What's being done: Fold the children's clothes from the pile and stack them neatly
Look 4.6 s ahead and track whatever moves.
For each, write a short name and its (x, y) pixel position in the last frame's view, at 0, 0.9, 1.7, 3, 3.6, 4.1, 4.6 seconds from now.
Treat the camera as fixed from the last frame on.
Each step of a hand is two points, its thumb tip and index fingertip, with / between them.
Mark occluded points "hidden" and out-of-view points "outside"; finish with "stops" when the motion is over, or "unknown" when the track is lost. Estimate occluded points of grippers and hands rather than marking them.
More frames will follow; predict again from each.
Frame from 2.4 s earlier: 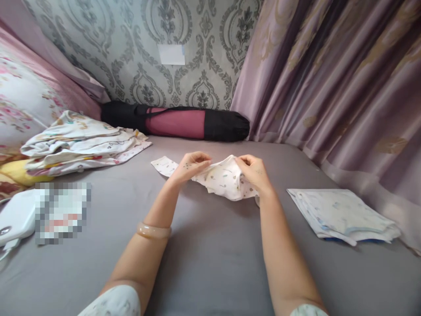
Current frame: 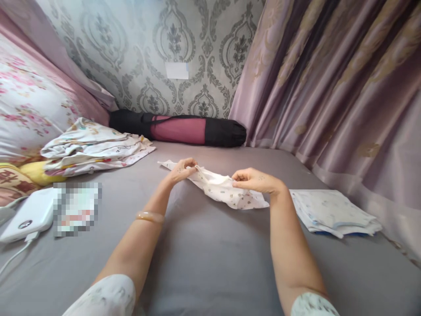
white printed baby shirt: (220, 188) (199, 205) (211, 160) (205, 208) (203, 204) stops
left hand: (197, 169)/(198, 169) (180, 145)/(178, 147) unknown
right hand: (232, 186)/(231, 186) (246, 158)/(247, 159) (244, 131)/(243, 134) (271, 163)/(267, 152) (237, 168)/(233, 168) (259, 163)/(256, 162) (228, 175)/(226, 175)

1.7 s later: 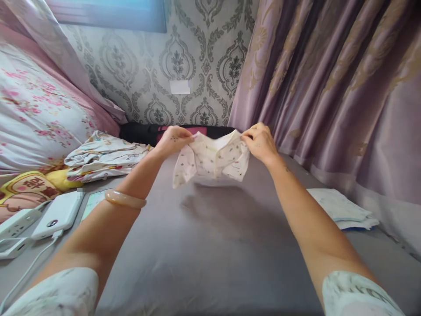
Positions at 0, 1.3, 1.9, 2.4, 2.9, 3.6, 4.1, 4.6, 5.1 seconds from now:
white printed baby shirt: (213, 160) (209, 196) (207, 199) (208, 192) (206, 205) (208, 186) stops
right hand: (240, 135)/(240, 137) (261, 158)/(258, 150) (236, 168)/(233, 168) (253, 160)/(251, 160) (229, 176)/(227, 177) (226, 166)/(226, 166) (222, 166)/(222, 167) (222, 165)/(221, 165) (247, 170)/(245, 173)

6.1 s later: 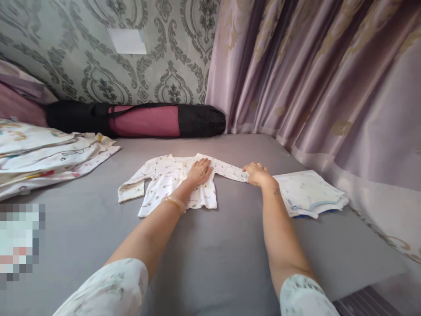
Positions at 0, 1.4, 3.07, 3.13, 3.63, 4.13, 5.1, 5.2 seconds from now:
right hand: (252, 177)/(242, 172) (250, 168)/(247, 164) (191, 161)/(198, 155) (191, 161)/(198, 155) (158, 165)/(161, 158) (154, 165)/(162, 158) stops

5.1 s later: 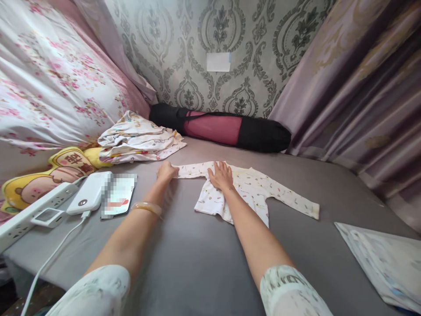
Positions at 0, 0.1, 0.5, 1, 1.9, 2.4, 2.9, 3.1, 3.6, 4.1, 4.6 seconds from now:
right hand: (209, 169)/(215, 163) (209, 169)/(215, 163) (210, 169)/(214, 163) (212, 169)/(214, 163) (264, 188)/(259, 184) (261, 222)/(267, 235) (267, 222)/(271, 227) (270, 222)/(271, 225) (273, 225)/(273, 226) (263, 207)/(258, 202) (236, 200)/(238, 188)

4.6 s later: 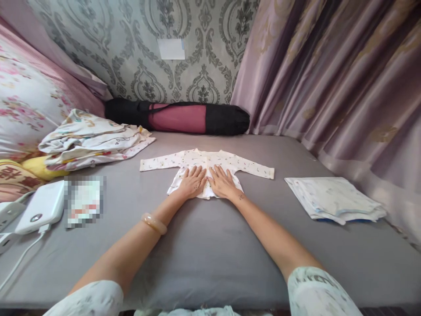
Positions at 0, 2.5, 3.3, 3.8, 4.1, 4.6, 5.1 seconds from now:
left hand: (206, 178)/(205, 170) (242, 179)/(236, 170) (237, 168)/(235, 156) (239, 170)/(234, 156) (234, 169)/(234, 154) (203, 149)/(205, 152) (205, 156)/(206, 153)
right hand: (209, 179)/(210, 169) (261, 158)/(264, 158) unknown

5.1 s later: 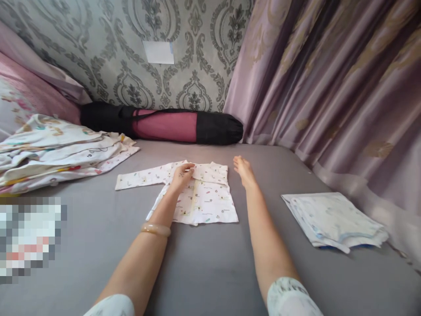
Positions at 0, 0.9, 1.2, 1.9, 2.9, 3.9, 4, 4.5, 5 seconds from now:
left hand: (194, 170)/(195, 166) (188, 173)/(193, 167) (189, 173)/(192, 172) (177, 167)/(178, 165) (150, 167)/(153, 167) (129, 173)/(126, 174) (128, 171)/(126, 172) (128, 159)/(127, 155) (135, 152)/(134, 149)
right hand: (239, 156)/(232, 156) (214, 175)/(221, 167) (210, 172)/(216, 165) (194, 174)/(197, 166) (181, 175)/(188, 167) (170, 172)/(170, 168) (169, 173)/(170, 168) (164, 180)/(170, 166) (161, 184)/(169, 163)

